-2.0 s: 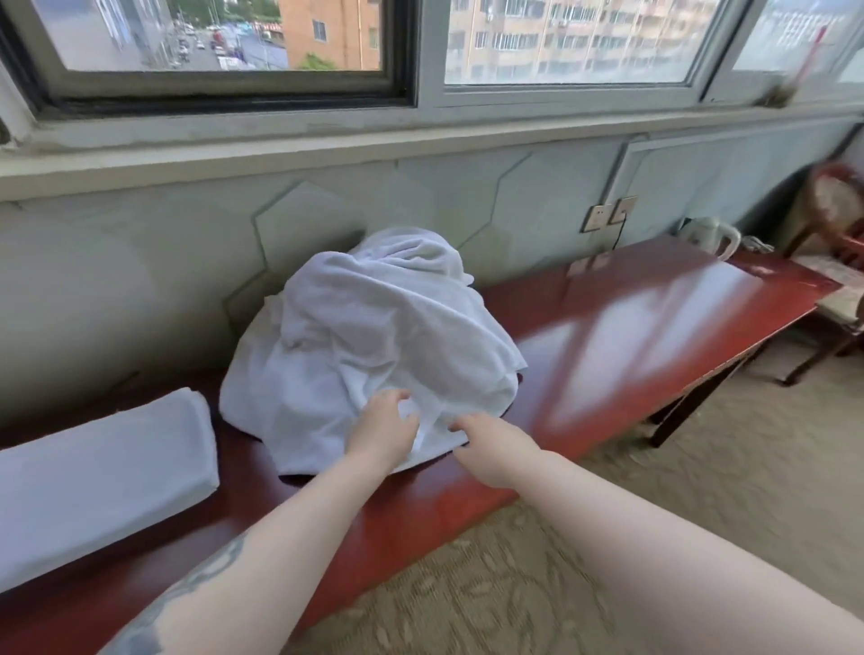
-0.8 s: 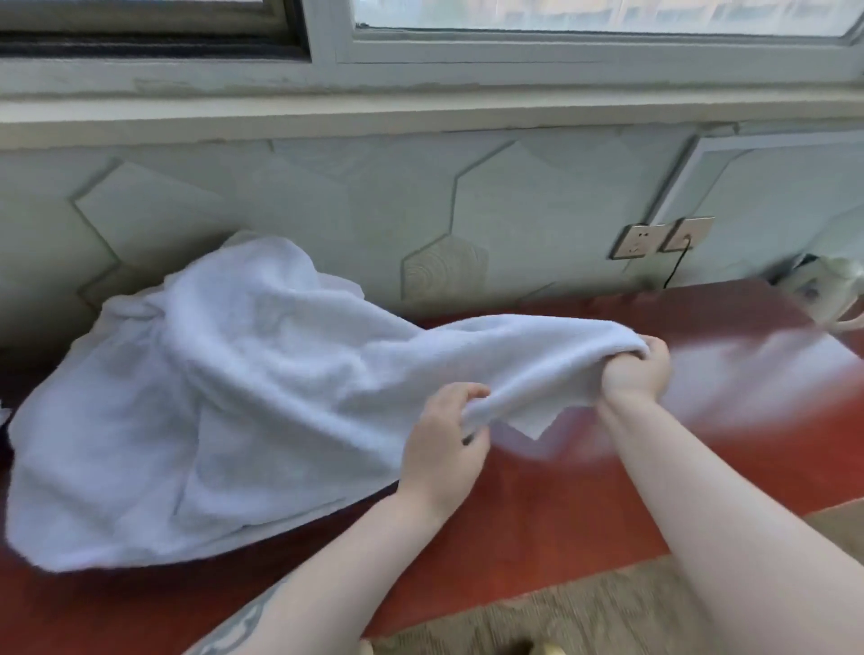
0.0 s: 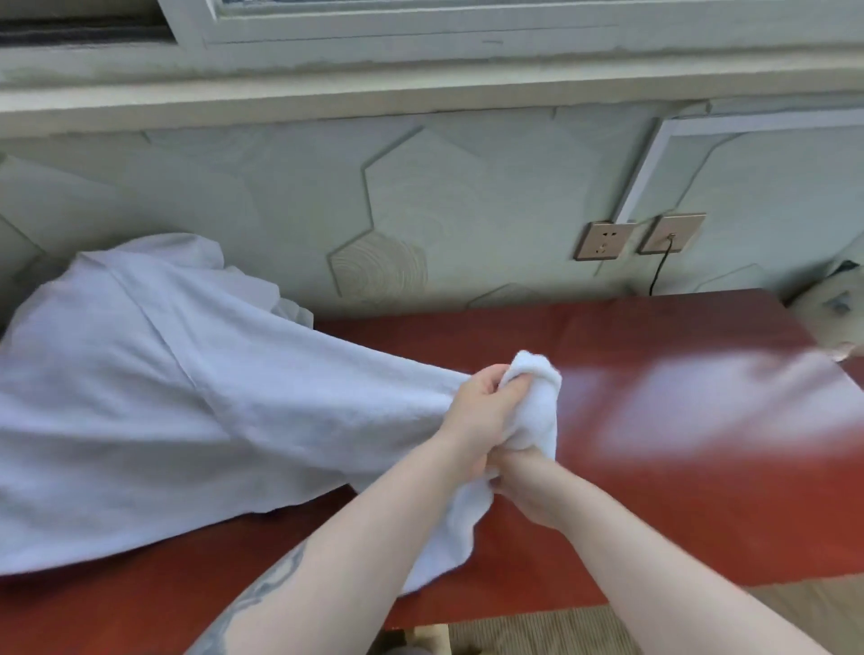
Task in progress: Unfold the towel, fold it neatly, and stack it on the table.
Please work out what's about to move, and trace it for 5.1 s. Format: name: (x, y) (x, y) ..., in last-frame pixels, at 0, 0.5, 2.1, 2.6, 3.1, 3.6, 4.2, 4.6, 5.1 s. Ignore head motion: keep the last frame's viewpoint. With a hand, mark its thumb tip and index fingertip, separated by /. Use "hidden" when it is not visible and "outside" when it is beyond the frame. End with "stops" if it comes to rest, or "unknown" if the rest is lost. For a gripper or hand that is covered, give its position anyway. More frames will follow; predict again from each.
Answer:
white bath towel: (270, 405) (373, 384) (570, 442) (550, 415) (536, 396) (637, 415) (663, 437) (636, 436) (603, 421)
left hand: (531, 378)/(542, 383) (500, 384)/(500, 345) (703, 423)/(682, 428) (750, 521)/(700, 504) (621, 477)/(545, 410) (497, 413)/(438, 390) (784, 499)/(764, 469) (736, 479)/(718, 472) (681, 506)/(675, 420)
right hand: (463, 454)/(457, 438) (670, 343)/(682, 337) (621, 450)/(601, 454) unknown

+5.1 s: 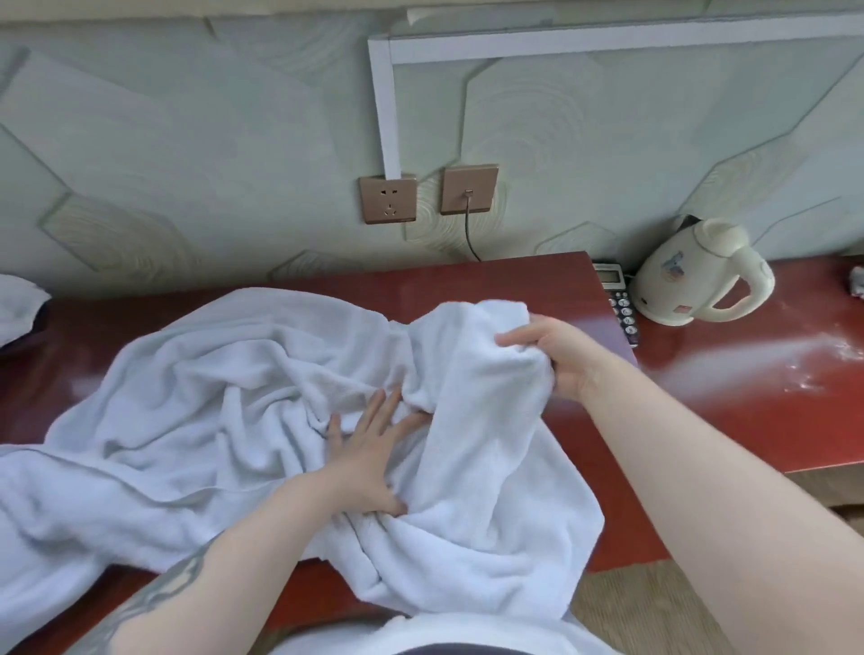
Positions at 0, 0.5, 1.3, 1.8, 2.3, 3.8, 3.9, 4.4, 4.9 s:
white bath towel: (283, 432) (293, 406) (309, 419) (47, 550) (85, 484) (223, 471) (212, 464) (163, 420) (143, 448)
left hand: (403, 512)/(424, 414) (403, 486)/(410, 383) (466, 500)/(470, 453) unknown
right hand: (492, 352)/(479, 337) (525, 348)/(569, 319) (568, 426)/(585, 441) (115, 539)/(81, 550) (79, 322)/(32, 342) (272, 563)/(296, 559) (230, 497)/(226, 496) (33, 514)/(23, 522) (125, 285)/(140, 292)

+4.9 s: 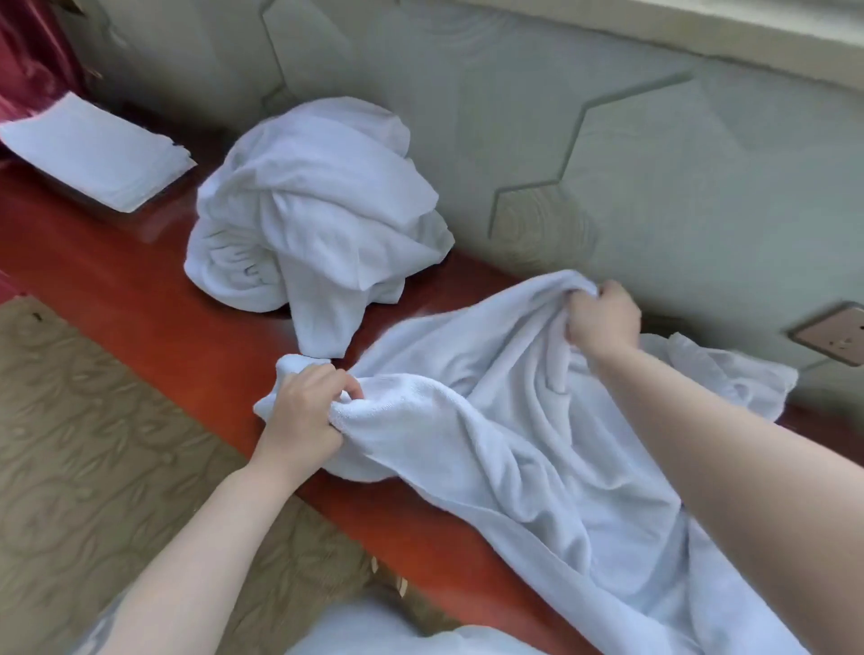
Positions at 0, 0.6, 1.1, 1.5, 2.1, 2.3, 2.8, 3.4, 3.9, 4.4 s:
white bath towel: (540, 446) (556, 415) (517, 434) (525, 447) (650, 538) (655, 539) (683, 557) (713, 618) outside outside
left hand: (327, 420)/(350, 406) (388, 391)/(387, 389) (423, 355)/(393, 317) (645, 571)/(662, 503) outside/(825, 637) outside/(818, 626) outside outside outside outside
right hand: (584, 291)/(584, 300) (453, 481)/(422, 418) (498, 505)/(566, 465) (738, 557)/(761, 520) outside outside outside outside outside outside

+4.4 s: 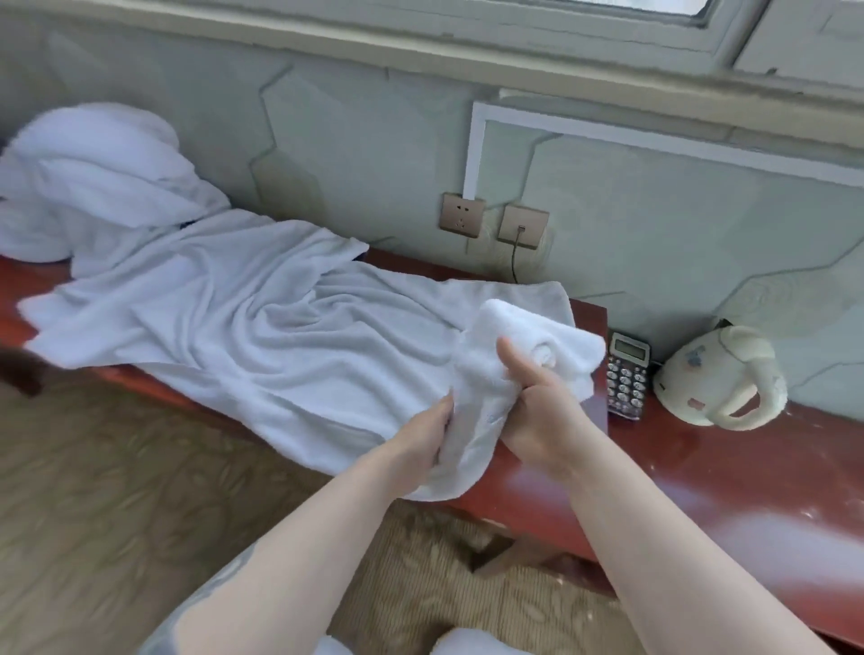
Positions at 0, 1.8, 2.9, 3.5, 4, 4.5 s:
white bath towel: (324, 344) (177, 251) (24, 247) (9, 251) outside outside
left hand: (466, 388)/(490, 407) (106, 320)/(112, 321) outside outside outside outside
right hand: (499, 335)/(466, 353) (107, 235)/(89, 234) outside (3, 251)/outside outside outside

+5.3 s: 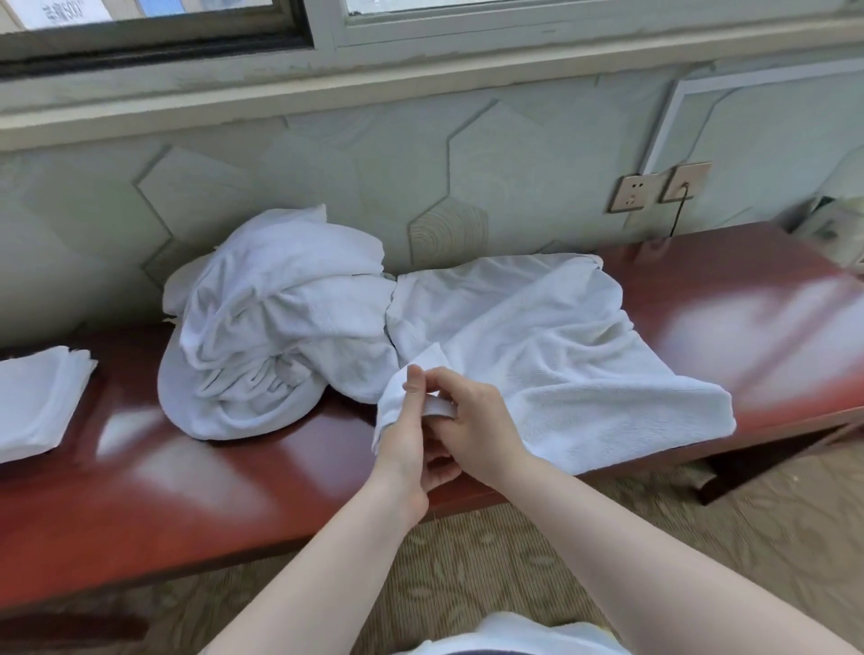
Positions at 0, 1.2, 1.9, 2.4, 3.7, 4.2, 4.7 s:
white bath towel: (540, 365) (535, 344) (540, 352) (516, 361) (556, 343) (557, 337) (552, 335)
left hand: (421, 363)/(462, 404) (444, 353)/(440, 371) (427, 316)/(423, 323) (416, 440)/(405, 454) (429, 392)/(450, 381) (450, 383)/(436, 376) (398, 370)/(427, 366)
right hand: (430, 409)/(409, 391) (480, 403)/(474, 369) (565, 368)/(556, 346) (585, 387)/(566, 380) (445, 361)/(446, 360) (459, 347)/(470, 351) (407, 371)/(431, 376)

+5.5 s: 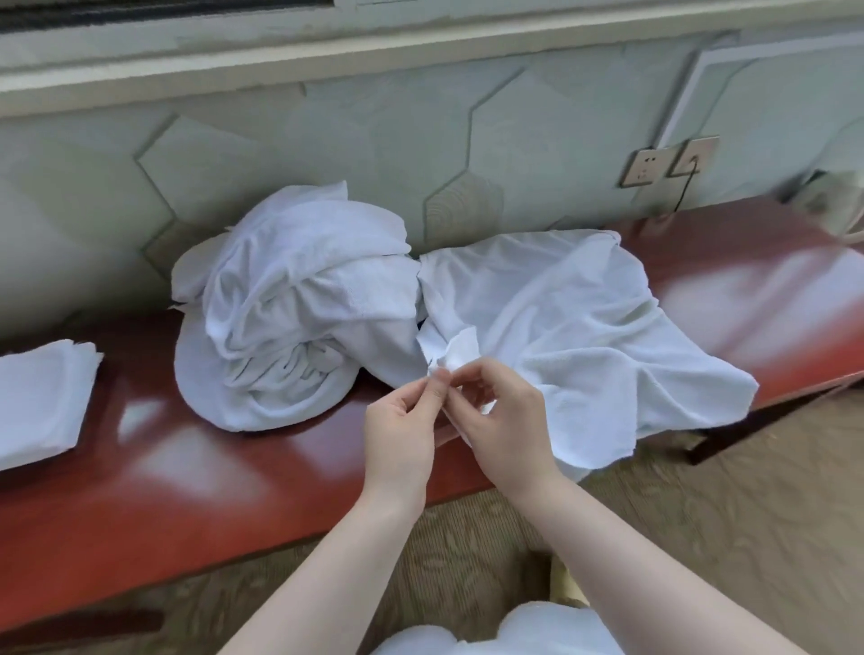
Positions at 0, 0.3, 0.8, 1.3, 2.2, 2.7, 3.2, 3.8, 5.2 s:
white bath towel: (560, 344) (563, 347) (585, 324) (631, 317) (625, 315) (618, 318) (613, 321) (619, 327) (617, 329)
left hand: (447, 364)/(473, 374) (439, 356)/(466, 388) (391, 331)/(413, 342) (564, 358)/(583, 349) (502, 364)/(520, 356) (489, 371)/(516, 365) (485, 346)/(507, 348) (471, 317)/(490, 322) (538, 345)/(556, 364)
right hand: (438, 380)/(447, 386) (438, 401)/(464, 384) (527, 386)/(518, 374) (539, 358)/(516, 351) (525, 368)/(526, 358) (515, 365)/(515, 368) (531, 364)/(509, 347) (524, 393)/(538, 380) (588, 374)/(585, 378)

